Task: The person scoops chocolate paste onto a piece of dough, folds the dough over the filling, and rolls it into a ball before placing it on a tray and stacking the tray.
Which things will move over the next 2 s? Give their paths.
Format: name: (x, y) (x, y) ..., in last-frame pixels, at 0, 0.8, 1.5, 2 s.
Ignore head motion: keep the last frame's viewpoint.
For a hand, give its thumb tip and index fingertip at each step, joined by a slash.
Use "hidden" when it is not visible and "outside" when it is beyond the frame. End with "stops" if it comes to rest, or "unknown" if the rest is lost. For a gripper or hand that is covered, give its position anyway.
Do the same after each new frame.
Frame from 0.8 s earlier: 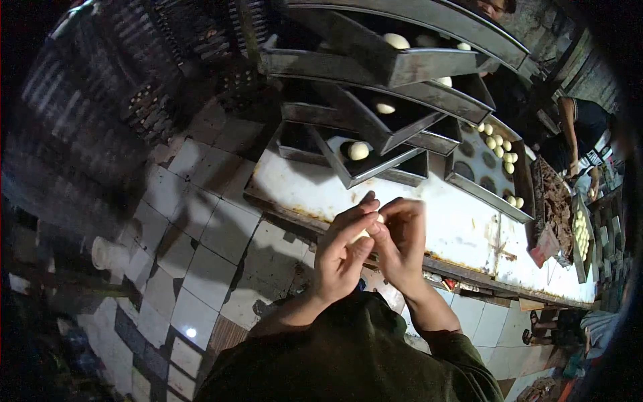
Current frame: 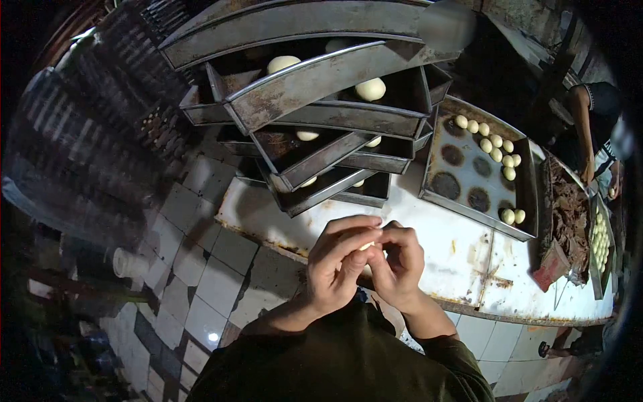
small pale dough ball: (367, 246) (284, 235) hidden hidden
left hand: (361, 245)/(378, 230) (249, 213)/(282, 219) (243, 198)/(270, 206) (327, 245)/(349, 241)
right hand: (360, 246)/(376, 237) (276, 245)/(276, 208) outside outside

